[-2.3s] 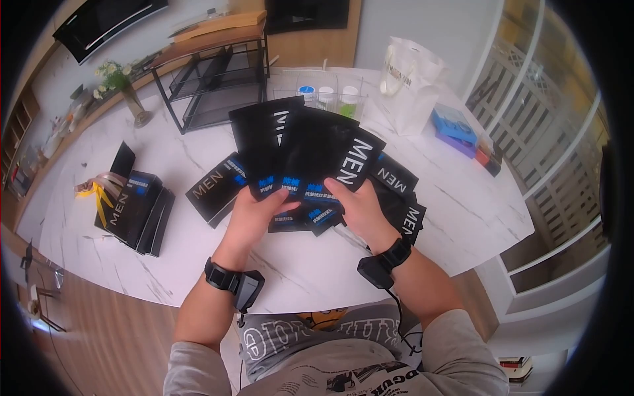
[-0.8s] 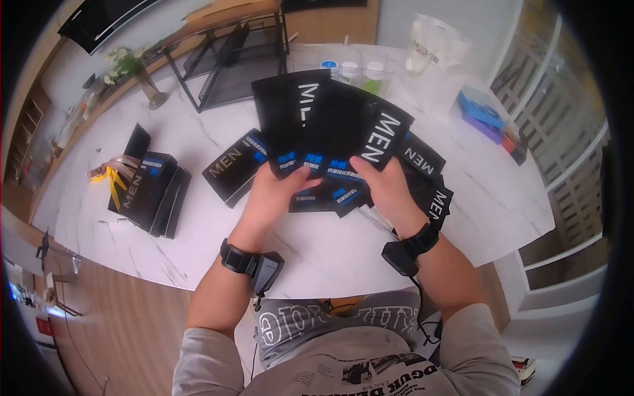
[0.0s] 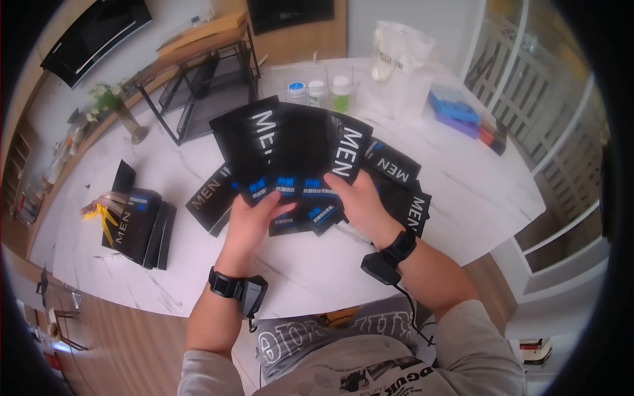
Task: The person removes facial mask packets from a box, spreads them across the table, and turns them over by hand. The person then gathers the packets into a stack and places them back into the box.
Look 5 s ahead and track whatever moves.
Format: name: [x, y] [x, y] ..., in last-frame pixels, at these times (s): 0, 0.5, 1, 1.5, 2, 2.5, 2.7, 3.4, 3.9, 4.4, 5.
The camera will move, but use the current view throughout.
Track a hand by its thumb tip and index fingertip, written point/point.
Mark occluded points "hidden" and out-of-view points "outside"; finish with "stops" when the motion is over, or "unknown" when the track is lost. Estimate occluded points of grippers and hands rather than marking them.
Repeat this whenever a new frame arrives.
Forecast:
first bunch of black mask packets: [292, 148] [297, 152] [298, 162] [302, 159] [309, 167] [308, 172] stops
left hand: [276, 192]/[281, 177] [278, 194]/[285, 183] [288, 202]/[295, 190] [301, 209]/[290, 167] [281, 194]/[285, 177] [286, 201]/[295, 193] [286, 200]/[293, 190] [285, 201]/[294, 192] [286, 202]/[291, 192] [287, 204]/[292, 193] [282, 198]/[293, 194]
right hand: [327, 175]/[322, 172] [328, 174]/[326, 171] [319, 182]/[318, 168] [294, 223]/[296, 176] [322, 183]/[309, 171] [319, 189]/[309, 176] [319, 190]/[310, 173] [320, 188]/[311, 174] stops

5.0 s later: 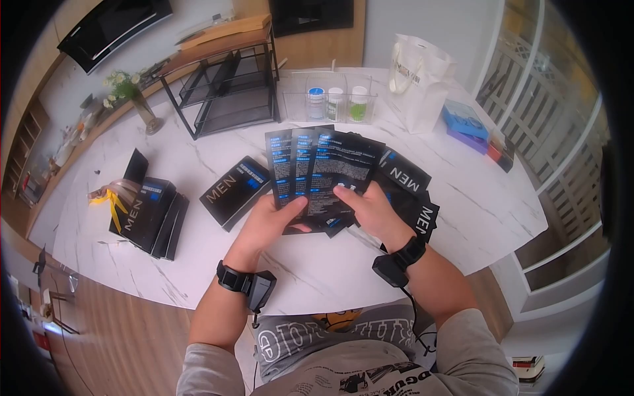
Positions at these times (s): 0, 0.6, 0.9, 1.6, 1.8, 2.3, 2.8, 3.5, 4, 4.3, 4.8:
first bunch of black mask packets: [323, 173] [321, 178] [320, 178] [319, 180] [317, 182] [312, 188] [317, 177] [301, 161] [331, 165] [322, 172] [311, 166]
left hand: [301, 198]/[310, 194] [302, 203]/[312, 198] [305, 206]/[314, 196] [305, 207]/[314, 200] [299, 200]/[305, 190] [296, 198]/[301, 186] [302, 206]/[308, 194] [291, 193]/[294, 186] [316, 218]/[313, 178] [297, 195]/[310, 187] [287, 187]/[299, 185]
right hand: [338, 187]/[328, 179] [340, 187]/[328, 179] [339, 189]/[327, 179] [337, 192]/[327, 179] [335, 194]/[324, 183] [331, 198]/[321, 188] [334, 190]/[324, 181] [353, 172]/[359, 158] [338, 184]/[332, 181] [337, 186]/[330, 175] [339, 186]/[334, 176]

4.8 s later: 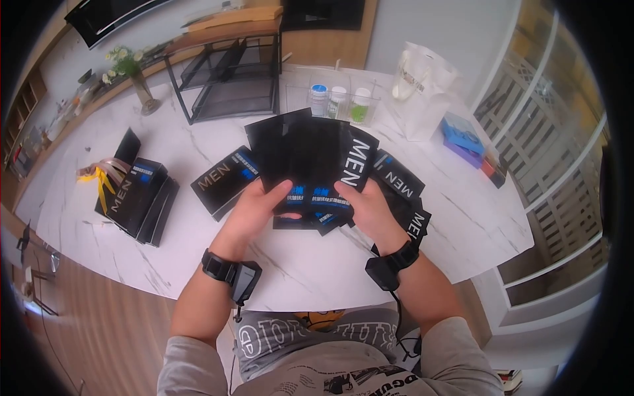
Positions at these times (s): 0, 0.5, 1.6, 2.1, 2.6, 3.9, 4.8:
first bunch of black mask packets: [311, 161] [314, 160] [323, 172] [325, 177] [318, 181] [360, 148] hidden
black MEN mask box: [226, 181] [226, 181] [226, 181] [226, 181] [226, 181] [286, 170] [303, 174]
left hand: [285, 180]/[297, 179] [281, 176]/[295, 178] [308, 213]/[318, 197] [308, 209]/[313, 194] [301, 207]/[306, 197] [266, 212]/[270, 153] [283, 215]/[290, 161]
right hand: [338, 185]/[333, 174] [341, 180]/[338, 175] [330, 191]/[328, 176] [330, 189]/[335, 162] [333, 193]/[328, 185] [369, 160]/[362, 166] [344, 179]/[343, 174]

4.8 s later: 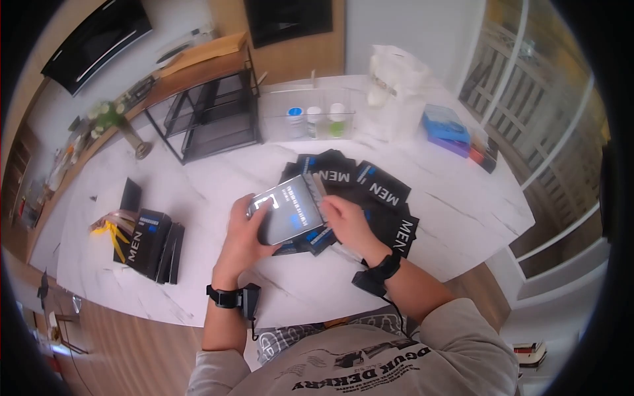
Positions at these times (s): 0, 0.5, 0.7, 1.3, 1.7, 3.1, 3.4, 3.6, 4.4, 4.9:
black MEN mask box: [286, 210] [286, 215] [287, 212] [305, 212] [303, 213] [287, 206] [269, 198] [222, 193] [221, 212] [221, 212]
black MEN mask box: [145, 242] [145, 242] [145, 242] [145, 242] [145, 242] [145, 242] [145, 242] [145, 242] [147, 239] [185, 189]
left hand: [276, 246]/[272, 201] [276, 246]/[273, 203] [277, 246]/[273, 202] [286, 254]/[277, 199] [284, 248]/[279, 200] [278, 244]/[267, 197] [269, 233]/[250, 192] [237, 219]/[212, 195] [157, 243]/[134, 221] [192, 231]/[162, 180]
right hand: [325, 206]/[324, 200] [323, 209]/[321, 208] [321, 208]/[317, 201] [341, 198]/[319, 183] [324, 212]/[318, 182] [310, 230]/[312, 189] [311, 226]/[315, 188] [313, 221]/[310, 195] [318, 217]/[313, 209] [320, 214]/[314, 209]

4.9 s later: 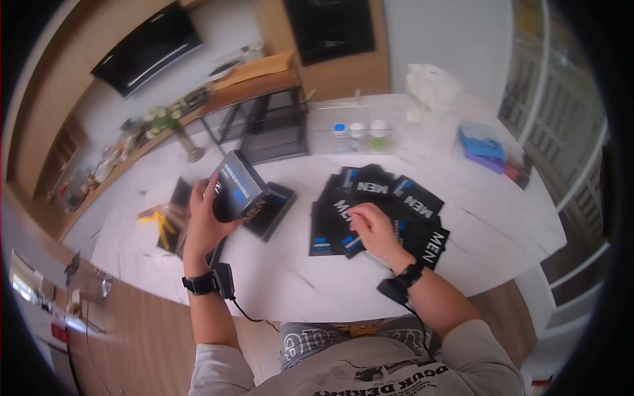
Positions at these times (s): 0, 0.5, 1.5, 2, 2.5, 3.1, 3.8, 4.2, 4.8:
black MEN mask box: [236, 187] [326, 213] [326, 215] [281, 198] [269, 206] [254, 214] stops
second bunch of black mask packets: [344, 215] [344, 215] [344, 215] [344, 215] [344, 215] [345, 223] [340, 211] [337, 208] [297, 183]
left hand: [238, 222]/[216, 175] [314, 244]/[316, 200] [320, 248]/[313, 199] [279, 230]/[264, 189] [274, 221]/[266, 201] [334, 243]/[330, 223] [333, 229]/[339, 225] [330, 227]/[337, 223] [300, 208]/[305, 200]
right hand: [354, 217]/[350, 212] [350, 220]/[350, 200] [354, 217]/[346, 203] [361, 210]/[357, 201] [363, 212]/[360, 205] [350, 225]/[357, 204] [354, 214]/[351, 207] [361, 207]/[355, 202] [340, 254]/[341, 228]

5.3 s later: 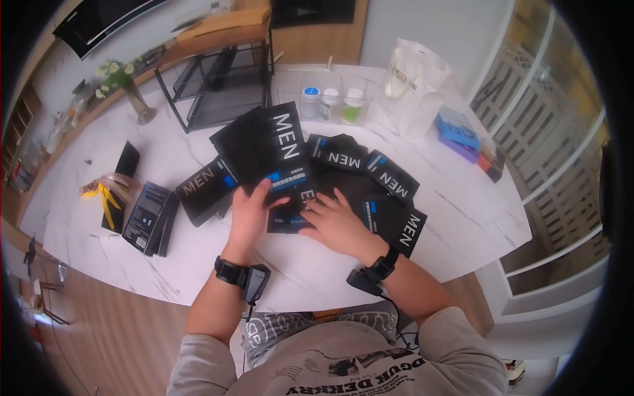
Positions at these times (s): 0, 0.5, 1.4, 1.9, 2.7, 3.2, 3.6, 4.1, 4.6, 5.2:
second bunch of black mask packets: [263, 148] [263, 150] [282, 164] [289, 168] [312, 168] [311, 170] [312, 170] [314, 174] [320, 173] [315, 177]
single black mask packet: [342, 196] [342, 190] [365, 136] hidden hidden hidden hidden hidden hidden hidden
left hand: [265, 180]/[271, 169] [262, 178]/[267, 170] [280, 187]/[286, 179] [289, 192]/[295, 183] [286, 188]/[298, 190] [293, 196]/[300, 191] [297, 203]/[300, 193] [302, 209]/[305, 201] [302, 216]/[303, 180] [302, 205]/[311, 199]
right hand: [305, 233]/[307, 215] [313, 205]/[322, 208] [371, 168]/[373, 156] [312, 210]/[310, 180] [334, 185]/[330, 177] [334, 182]/[331, 176] [338, 182]/[336, 174] [330, 188]/[326, 177] [305, 219]/[305, 192] [321, 199]/[317, 181]

